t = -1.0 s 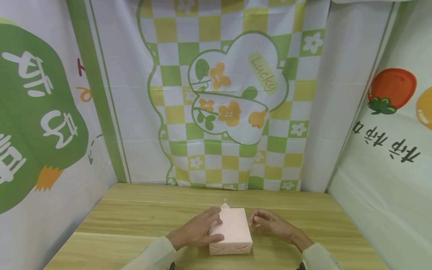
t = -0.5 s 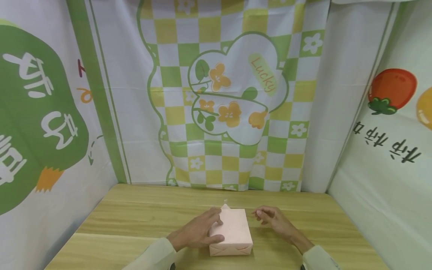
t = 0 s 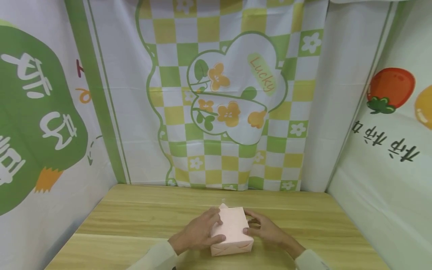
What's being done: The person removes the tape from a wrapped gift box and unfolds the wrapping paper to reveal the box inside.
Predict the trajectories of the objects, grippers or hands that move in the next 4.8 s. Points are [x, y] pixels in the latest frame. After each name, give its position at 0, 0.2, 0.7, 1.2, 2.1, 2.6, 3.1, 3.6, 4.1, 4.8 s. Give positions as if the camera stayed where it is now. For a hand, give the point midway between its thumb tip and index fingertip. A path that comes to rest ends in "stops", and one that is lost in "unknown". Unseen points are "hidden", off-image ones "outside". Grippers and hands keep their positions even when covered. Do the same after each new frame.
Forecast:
right hand: [246, 217] [245, 216] [246, 217] [244, 217] [245, 214] [241, 218] [241, 223] stops

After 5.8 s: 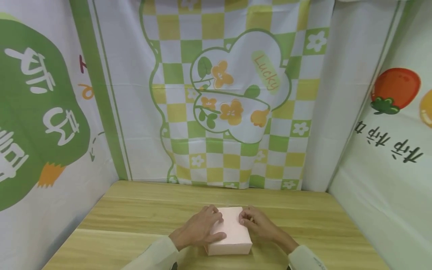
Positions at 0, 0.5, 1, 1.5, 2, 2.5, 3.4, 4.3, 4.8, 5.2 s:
piece of clear tape: hidden [240, 222] [243, 219] [246, 220] [247, 221] [249, 221] [257, 223] hidden hidden hidden
left hand: [227, 227] [227, 227] [227, 227] [227, 226] [227, 227] [227, 226] [226, 227] [217, 226] [215, 245] [211, 251]
right hand: [243, 221] [242, 220] [245, 220] [248, 219] [251, 219] [253, 219] [261, 217] [248, 229] [248, 245] [254, 248]

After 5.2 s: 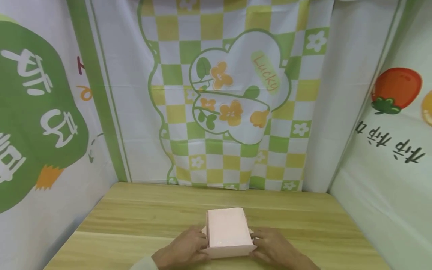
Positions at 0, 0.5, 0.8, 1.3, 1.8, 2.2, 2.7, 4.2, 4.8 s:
pink wrapping paper: [228, 232] [228, 228] [228, 226] [226, 221] [229, 221] [229, 239] [229, 236] [230, 244] [230, 243]
left hand: [211, 254] [209, 247] [214, 239] [213, 227] [214, 225] [214, 250] [207, 255] [211, 226] [213, 225]
right hand: [254, 250] [254, 248] [246, 235] [250, 228] [250, 222] [261, 245] [259, 244] [248, 226] [247, 222]

